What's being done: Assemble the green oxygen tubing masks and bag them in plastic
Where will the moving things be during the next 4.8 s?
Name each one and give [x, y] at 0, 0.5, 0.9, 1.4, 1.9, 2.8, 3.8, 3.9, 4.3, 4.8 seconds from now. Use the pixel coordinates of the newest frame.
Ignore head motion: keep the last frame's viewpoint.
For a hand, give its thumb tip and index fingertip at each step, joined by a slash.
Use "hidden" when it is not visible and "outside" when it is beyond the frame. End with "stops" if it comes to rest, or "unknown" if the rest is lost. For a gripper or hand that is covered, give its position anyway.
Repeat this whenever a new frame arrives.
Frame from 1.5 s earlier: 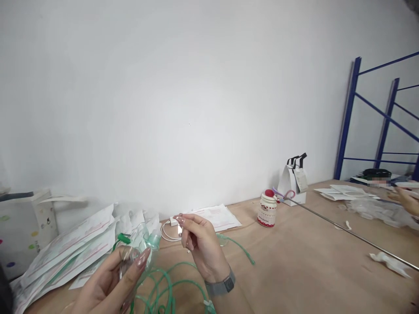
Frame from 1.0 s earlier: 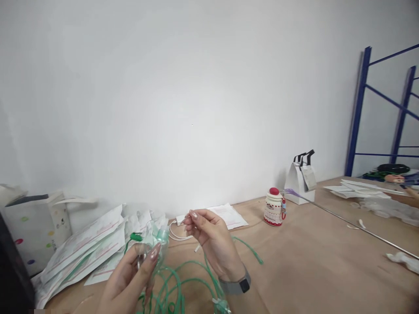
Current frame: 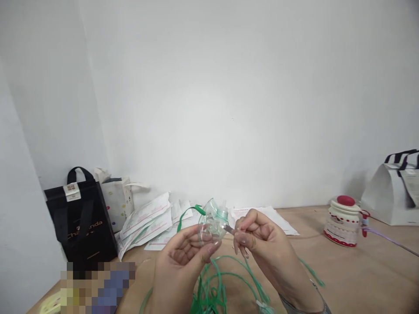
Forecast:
clear oxygen mask with green strap: [211, 224] [220, 224] [216, 226] [215, 223] [216, 225] [208, 237] [209, 231] [207, 230] [201, 227] [206, 226]
small metal nose clip: [228, 229] [216, 240] [209, 241] [210, 239] [214, 240] [216, 261] [212, 247] [208, 247] [206, 244] [215, 237]
left hand: [217, 241]/[206, 227] [220, 249]/[210, 233] [219, 251]/[210, 230] [216, 249]/[208, 229] [214, 249]/[207, 231] [205, 244]/[207, 235] [204, 234]/[202, 223] [201, 233]/[200, 219] [201, 231]/[201, 231] [209, 233]/[203, 230]
right hand: [235, 231]/[244, 232] [224, 241]/[240, 230] [218, 245]/[235, 233] [217, 239]/[235, 231] [220, 239]/[237, 231] [219, 233]/[211, 228] [218, 239]/[217, 234] [217, 245]/[213, 236] [215, 241]/[210, 234] [222, 231]/[222, 237]

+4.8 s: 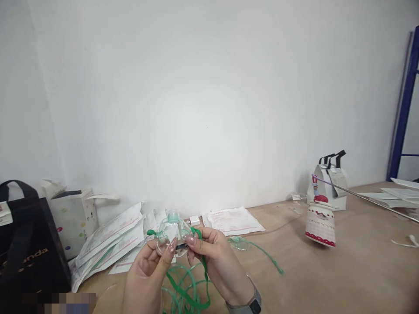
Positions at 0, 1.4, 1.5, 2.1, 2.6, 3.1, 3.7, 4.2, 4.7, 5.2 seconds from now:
clear oxygen mask with green strap: [173, 235] [172, 238] [172, 238] [171, 242] [177, 249] [174, 248] [175, 251] [174, 259] [178, 255] [180, 246]
small metal nose clip: [181, 246] [187, 246] [189, 243] [189, 244] [197, 250] [191, 250] [191, 252] [195, 253] [198, 248] [198, 244]
left hand: [176, 243]/[171, 240] [180, 243]/[185, 240] [182, 246]/[183, 242] [183, 249]/[181, 240] [200, 259]/[191, 254] [189, 259]/[183, 250] [180, 268]/[180, 253] [190, 260]/[188, 256] unknown
right hand: [187, 238]/[188, 245] [192, 226]/[190, 243] [192, 223]/[193, 240] [194, 229]/[196, 244] [194, 233]/[198, 239] [198, 228]/[204, 248] [197, 227]/[204, 249] [198, 227]/[205, 252] [196, 227]/[209, 247] [200, 224]/[205, 242]

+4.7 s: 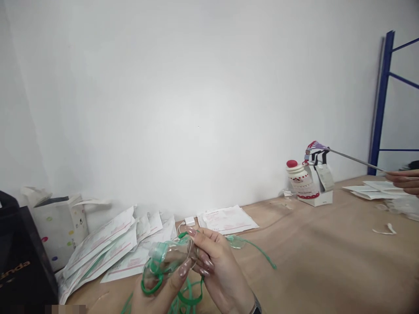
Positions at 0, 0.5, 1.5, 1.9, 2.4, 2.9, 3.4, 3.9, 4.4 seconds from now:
clear oxygen mask with green strap: [170, 257] [173, 248] [169, 247] [169, 248] [168, 247] [171, 244] [168, 245] stops
small metal nose clip: [191, 249] [190, 245] [185, 247] [184, 248] [181, 254] [182, 252] [184, 250] [174, 254] hidden
right hand: [188, 228]/[202, 247] [192, 224]/[198, 242] [190, 223]/[196, 245] [190, 224]/[195, 245] [188, 227]/[188, 243] [190, 225]/[192, 241] [187, 227]/[187, 240] [175, 246]/[167, 251] [182, 241]/[187, 254]

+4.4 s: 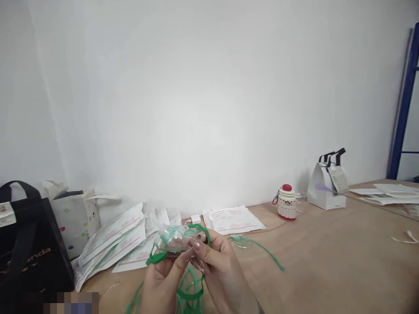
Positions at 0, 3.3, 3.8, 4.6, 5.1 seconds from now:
clear oxygen mask with green strap: [177, 240] [199, 282] [193, 283] [193, 283] [191, 288]
right hand: [193, 237]/[197, 249] [195, 254]/[191, 221] [192, 250]/[189, 237] [192, 253]/[197, 265] [195, 252]/[192, 269]

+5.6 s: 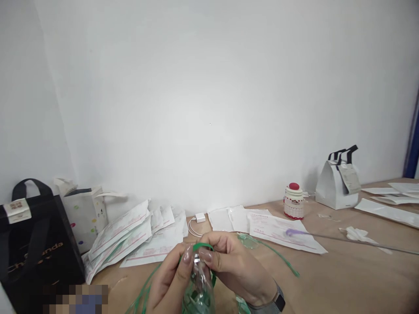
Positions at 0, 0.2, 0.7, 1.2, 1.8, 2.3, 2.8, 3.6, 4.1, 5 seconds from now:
clear oxygen mask with green strap: [199, 286] [196, 283] [197, 285] [205, 279] [185, 258] [198, 273] [208, 272] [212, 271] [213, 275] [212, 275]
small metal nose clip: [197, 261] [194, 255] [194, 265] [206, 261] [178, 244] [193, 258] [203, 259] [206, 261] [206, 267] [207, 263]
right hand: [203, 251]/[200, 262] [197, 245]/[192, 263] [196, 257]/[193, 268] [208, 229]/[208, 211] [210, 228]/[203, 256] [204, 234]/[192, 245] [209, 241]/[211, 254] [206, 236]/[212, 256] [208, 239]/[212, 260] [212, 240]/[216, 259]

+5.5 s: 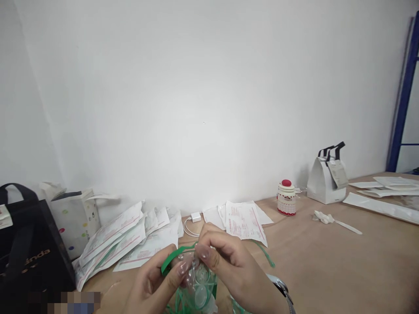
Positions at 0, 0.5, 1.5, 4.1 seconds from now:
clear oxygen mask with green strap: [198, 280] [198, 281] [200, 269] hidden
small metal nose clip: [194, 266] [193, 267] [192, 257] hidden
left hand: [188, 257]/[190, 267] [187, 260]/[194, 250] [185, 251]/[193, 243] unknown
right hand: [198, 245]/[198, 267] [193, 250]/[199, 265] [191, 238]/[196, 254] outside/[188, 301]

